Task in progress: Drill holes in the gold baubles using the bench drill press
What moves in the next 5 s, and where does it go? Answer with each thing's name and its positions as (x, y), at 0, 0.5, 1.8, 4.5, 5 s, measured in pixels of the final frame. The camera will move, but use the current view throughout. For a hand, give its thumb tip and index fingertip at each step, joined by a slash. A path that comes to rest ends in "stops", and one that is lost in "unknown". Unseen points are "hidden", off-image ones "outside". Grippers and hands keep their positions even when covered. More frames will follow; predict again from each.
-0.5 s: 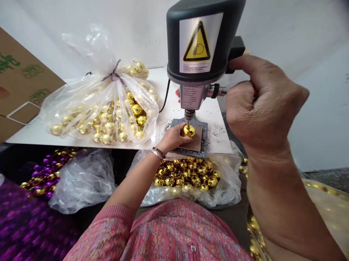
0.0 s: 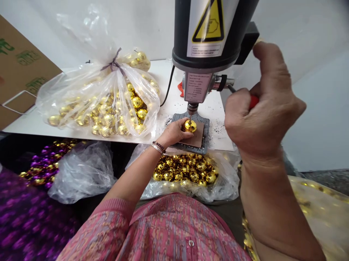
gold bauble: hidden hidden hidden (178, 124) (186, 124)
drill press feed lever with red knob: (238, 94) (235, 101) (246, 78) (245, 61) (246, 63)
left hand: (192, 136)/(191, 123) (192, 136)/(193, 123) (170, 158)/(172, 143) (182, 126)/(181, 122) (189, 129)/(187, 119)
right hand: (240, 94)/(258, 46) (235, 104)/(251, 64) (278, 44)/(248, 41) outside/(246, 15) unknown

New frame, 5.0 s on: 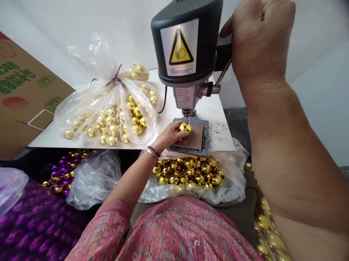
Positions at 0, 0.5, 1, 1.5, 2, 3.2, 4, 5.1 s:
gold bauble: hidden hidden hidden hidden hidden hidden (149, 140) (187, 131)
drill press feed lever with red knob: (228, 70) (227, 74) (223, 101) (221, 106) (218, 108) (228, 82) (233, 68) (227, 67)
left hand: (189, 133)/(186, 123) (193, 137)/(190, 125) (193, 137)/(192, 127) (193, 138)/(191, 125) (193, 138)/(192, 128) (146, 124)/(147, 121) (144, 138)/(151, 137) (189, 137)/(187, 125)

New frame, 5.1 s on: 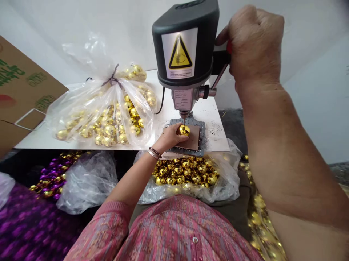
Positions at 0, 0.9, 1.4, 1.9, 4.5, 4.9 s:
gold bauble: hidden hidden hidden hidden (125, 120) (145, 134)
drill press feed lever with red knob: (222, 71) (217, 104) (215, 107) (215, 110) hidden (224, 74)
left hand: (186, 137)/(184, 125) (189, 139)/(188, 128) (189, 139)/(188, 128) (189, 139)/(188, 129) (129, 121)/(129, 117) (134, 132)/(145, 127)
right hand: (238, 13)/(215, 40) (223, 104)/(218, 72) (220, 110)/(221, 83) (217, 117)/(214, 100) unknown

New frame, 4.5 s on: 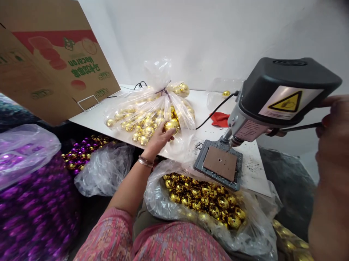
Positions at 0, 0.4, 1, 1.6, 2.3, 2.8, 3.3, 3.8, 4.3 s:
gold bauble: (171, 127) (189, 145) (215, 149) (222, 155) (223, 155) (224, 155) (224, 156) (223, 157) (218, 161)
drill press feed lever with red knob: hidden (304, 118) (301, 117) (302, 114) (308, 142) (300, 143) (294, 148) (280, 150) (308, 128)
left hand: (175, 129)/(174, 125) (184, 142)/(188, 139) (220, 152)/(217, 150) (223, 163)/(223, 150) (227, 164)/(227, 152) (227, 164)/(227, 154) (226, 165)/(225, 155) (226, 164)/(225, 156) (219, 169)/(220, 153)

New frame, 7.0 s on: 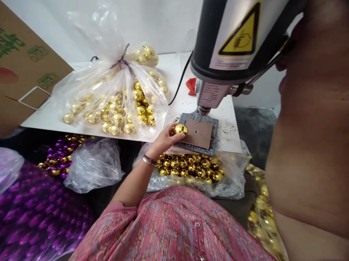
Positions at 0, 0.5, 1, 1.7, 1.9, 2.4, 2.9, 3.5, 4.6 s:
drill press feed lever with red knob: hidden (261, 63) (268, 63) (272, 75) (271, 77) (264, 90) (265, 92) (261, 102) (258, 103)

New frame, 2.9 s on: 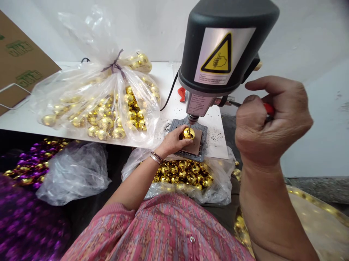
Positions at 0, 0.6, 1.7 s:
drill press feed lever with red knob: (243, 107) (240, 114) (238, 116)
right hand: (253, 103)/(243, 87) (245, 114)/(237, 98) (240, 118)/(235, 101)

